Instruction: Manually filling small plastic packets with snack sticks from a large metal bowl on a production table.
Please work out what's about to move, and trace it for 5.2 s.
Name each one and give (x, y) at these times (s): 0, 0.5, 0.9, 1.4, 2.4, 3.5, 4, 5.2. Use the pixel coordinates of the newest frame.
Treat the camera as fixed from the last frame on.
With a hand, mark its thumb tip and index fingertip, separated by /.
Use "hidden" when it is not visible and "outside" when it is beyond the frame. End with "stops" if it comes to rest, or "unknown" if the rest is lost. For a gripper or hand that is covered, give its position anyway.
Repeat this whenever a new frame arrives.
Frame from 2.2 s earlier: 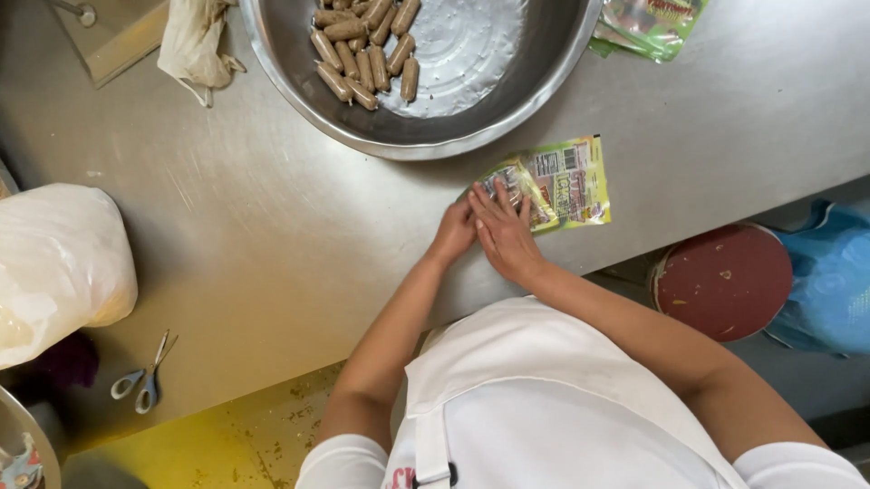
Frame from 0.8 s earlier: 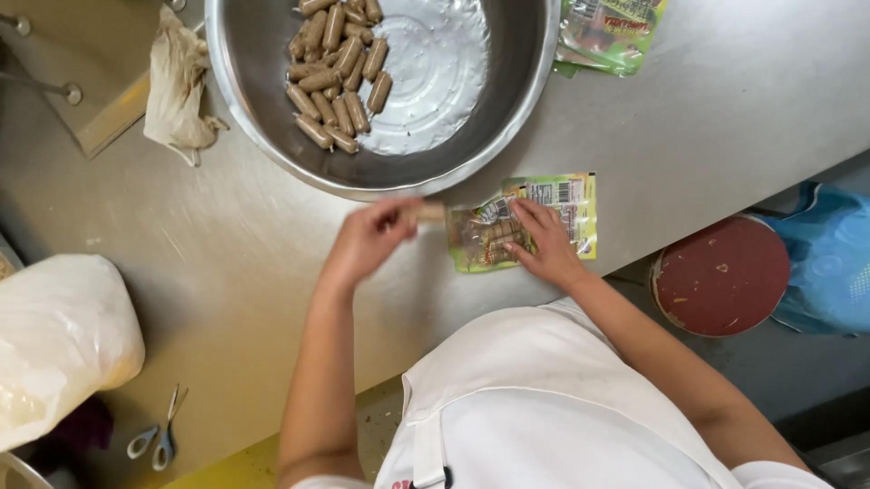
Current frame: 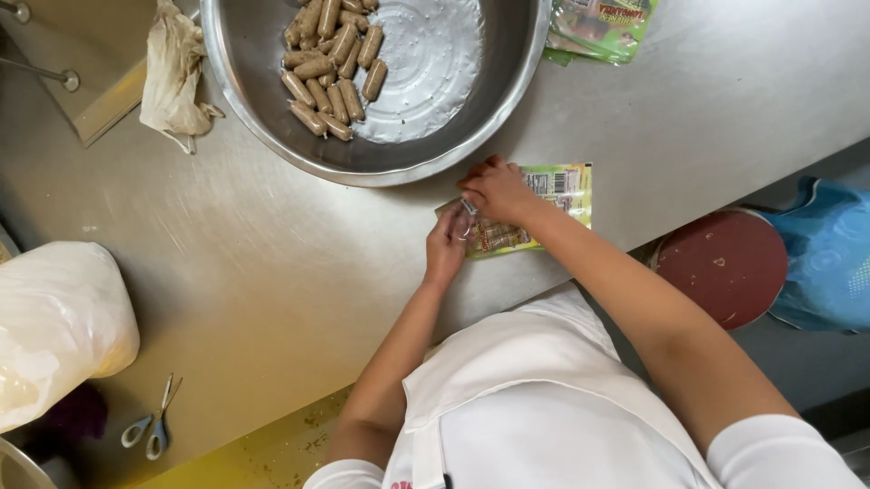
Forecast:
green printed plastic packet: (485, 224) (491, 202) (499, 187) (561, 66) outside hidden hidden hidden
green printed plastic packet: (557, 198) (557, 198) (557, 198) (557, 198) (557, 192) (630, 164) (570, 165) (506, 217)
bunch of brown snack sticks: hidden hidden hidden hidden outside (467, 80) (532, 189) hidden
left hand: (465, 220)/(462, 207) (469, 231)/(473, 215) (464, 230)/(477, 214) (412, 172)/(419, 162) outside (471, 103)/(473, 64) (536, 214)/(541, 192) (393, 111)/(400, 100)
right hand: (464, 195)/(462, 189) (476, 254)/(469, 218) (515, 221)/(496, 199) outside (517, 204)/(516, 199) (601, 184)/(587, 177) (539, 167)/(532, 160) (516, 249)/(501, 222)

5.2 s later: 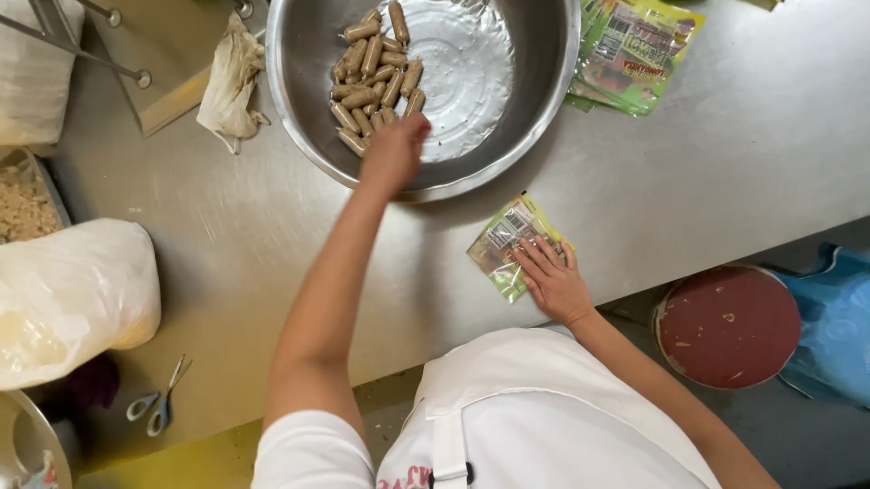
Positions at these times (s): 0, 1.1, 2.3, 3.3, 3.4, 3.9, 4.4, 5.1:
green printed plastic packet: (517, 247) (517, 240) (533, 248) (526, 247) (527, 247) (545, 246) (533, 242) (543, 245)
pair of brown snack sticks: hidden (445, 137) (518, 255) hidden hidden hidden hidden hidden
brown snack stick: hidden hidden (378, 155) (412, 154) (439, 225) (529, 257) hidden hidden
left hand: (424, 139)/(431, 130) (448, 160)/(452, 113) (516, 240)/(516, 242) (418, 165)/(425, 142) (434, 230)/(442, 211) (528, 235)/(529, 233) (517, 256)/(518, 234) (518, 263)/(521, 242)
right hand: (523, 279)/(512, 252) (517, 281)/(518, 246) (499, 263)/(489, 238) (543, 257)/(538, 238) (544, 259)/(547, 230) (545, 272)/(567, 215) (530, 276)/(530, 250) (518, 301)/(518, 262)

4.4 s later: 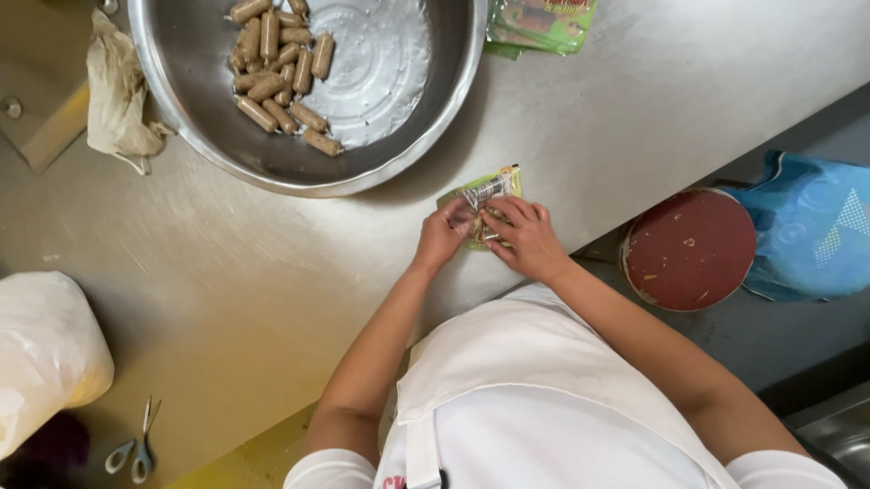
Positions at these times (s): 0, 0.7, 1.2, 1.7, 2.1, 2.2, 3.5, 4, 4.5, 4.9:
green printed plastic packet: (483, 208) (492, 210) (493, 210) outside outside outside hidden hidden hidden hidden
green printed plastic packet: (541, 20) (541, 20) (541, 20) (541, 20) (541, 20) outside (497, 117) (502, 206) (482, 156) (474, 200)
bunch of brown snack sticks: hidden hidden hidden hidden hidden (250, 37) (444, 170) (428, 211) (490, 180) (481, 204)
left hand: (471, 225)/(468, 202) (472, 232)/(471, 209) (468, 232)/(470, 215) (435, 201)/(440, 185) (294, 76)/(296, 59) (275, 45)/(262, 10) (469, 179)/(427, 148) (435, 221)/(395, 184) (471, 210)/(474, 197) (452, 225)/(445, 215)
right hand: (486, 243)/(481, 217) (479, 271)/(470, 233) (494, 244)/(476, 228) outside outside (525, 1)/outside (484, 159)/(488, 134) (457, 193)/(448, 188) (417, 241)/(413, 237) (427, 258)/(423, 247)

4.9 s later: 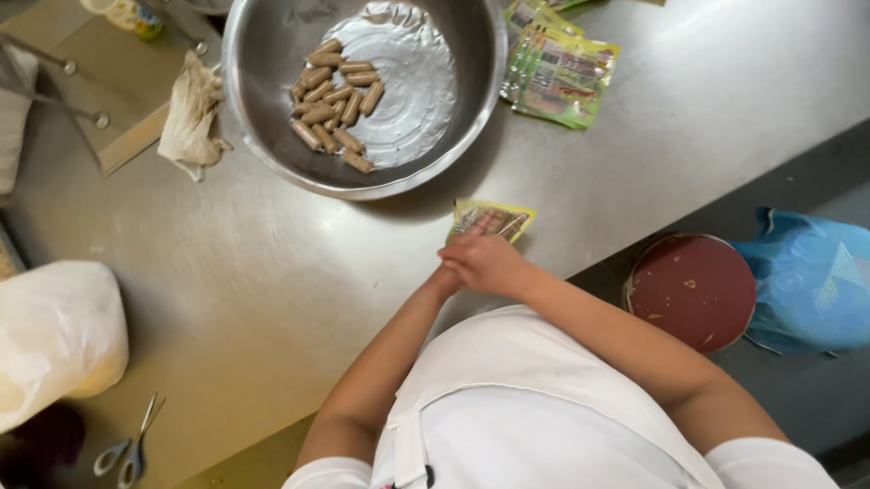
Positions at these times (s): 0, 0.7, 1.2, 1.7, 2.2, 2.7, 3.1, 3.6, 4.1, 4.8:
green printed plastic packet: (487, 231) (485, 253) (487, 255) (486, 245) (488, 243) (487, 240) (472, 244) (473, 247) (472, 246) (480, 241)
pair of brown snack sticks: hidden hidden (376, 90) (415, 274) (409, 282) (471, 247) hidden hidden hidden hidden
brown snack stick: hidden hidden hidden (388, 123) (388, 123) (388, 123) (388, 123) (393, 126) (403, 264) hidden
left hand: (468, 242)/(462, 233) (383, 116)/(369, 99) (380, 102)/(379, 82) (417, 274)/(407, 260) (406, 287)/(398, 270) (458, 247)/(459, 243) (469, 247)/(474, 246) (391, 126)/(399, 109) (393, 263)/(401, 255) (463, 249)/(465, 234)
right hand: (446, 264)/(442, 256) (490, 264)/(479, 240) (491, 260)/(481, 236) (459, 267)/(455, 238) (469, 273)/(461, 240) (453, 251)/(448, 228) (483, 245)/(477, 227) (485, 249)/(478, 232) (489, 259)/(491, 212) (466, 284)/(469, 249)

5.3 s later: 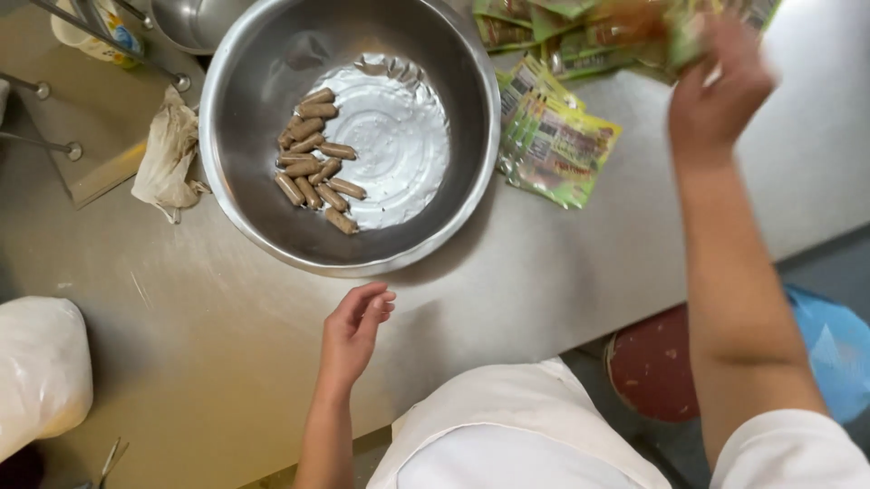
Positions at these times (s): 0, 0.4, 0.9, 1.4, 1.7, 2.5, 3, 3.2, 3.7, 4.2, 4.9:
green printed plastic packet: (659, 30) outside outside stops
green printed plastic packet: (564, 153) (564, 153) (575, 152) (569, 167) (579, 183) (473, 286) (453, 319) (470, 325) (481, 285) (463, 268) (454, 297)
bunch of brown snack sticks: (317, 105) (317, 105) (304, 82) (341, 99) (441, 150) (431, 297) (410, 315) (419, 312) (438, 324) (449, 294) (460, 298)
left hand: (377, 300)/(385, 289) (330, 172)/(332, 168) (306, 86)/(298, 72) (342, 109)/(354, 97) (438, 130)/(433, 138) (459, 312)/(446, 292) (441, 333)/(422, 313) (430, 327)/(425, 323) (448, 337)/(441, 321) (452, 343)/(452, 305) (454, 324)/(452, 298)
right hand: (717, 46)/(703, 9) (596, 43)/outside (553, 186)/(550, 182) (588, 159)/(586, 156) (580, 165)/(584, 159) (448, 296)/(457, 292) (419, 314)/(426, 305) (433, 316)/(441, 307) (451, 283)/(446, 272) (417, 330)/(415, 324) (410, 345)/(411, 335)

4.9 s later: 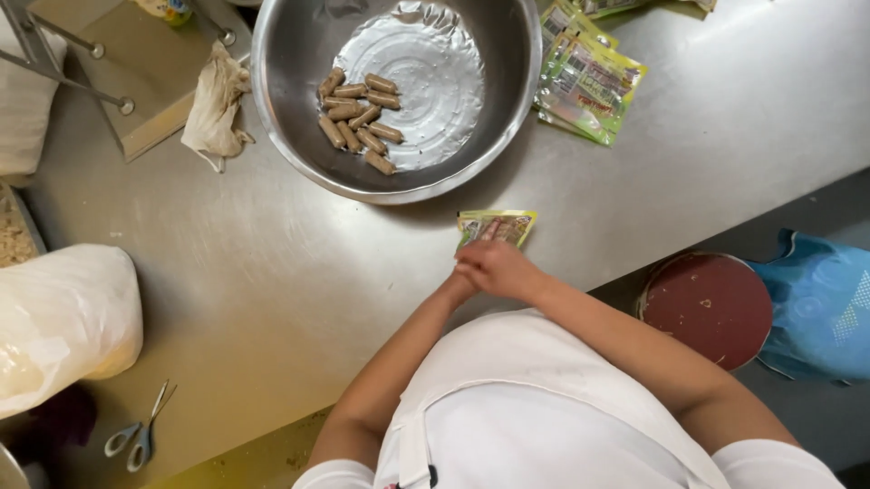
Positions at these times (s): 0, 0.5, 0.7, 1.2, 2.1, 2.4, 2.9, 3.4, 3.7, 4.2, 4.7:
green printed plastic packet: (493, 235) (490, 246) (492, 246) (487, 245) (483, 243) (475, 245) (472, 252) (465, 246) (480, 244) (559, 178) outside
pair of brown snack sticks: hidden hidden hidden (394, 110) (470, 250) hidden hidden hidden hidden hidden hidden
brown snack stick: hidden hidden hidden hidden (405, 142) (405, 142) (418, 139) (427, 271) (471, 257) hidden hidden
left hand: (494, 258)/(491, 235) (392, 131)/(395, 111) (351, 120)/(354, 100) (401, 124)/(400, 95) (462, 245)/(464, 239) (464, 260)/(466, 256) (427, 148)/(417, 138) (420, 275)/(422, 262) (472, 242)/(466, 241) (460, 228)/(468, 217) (407, 169)/(411, 164)
right hand: (457, 268)/(457, 260) (489, 267)/(480, 241) (493, 266)/(482, 239) (492, 265)/(482, 239) (460, 266)/(454, 240) (488, 251)/(481, 239) (492, 253)/(483, 239) (477, 258)/(482, 220) (480, 265)/(482, 228) (571, 179)/(572, 167) outside

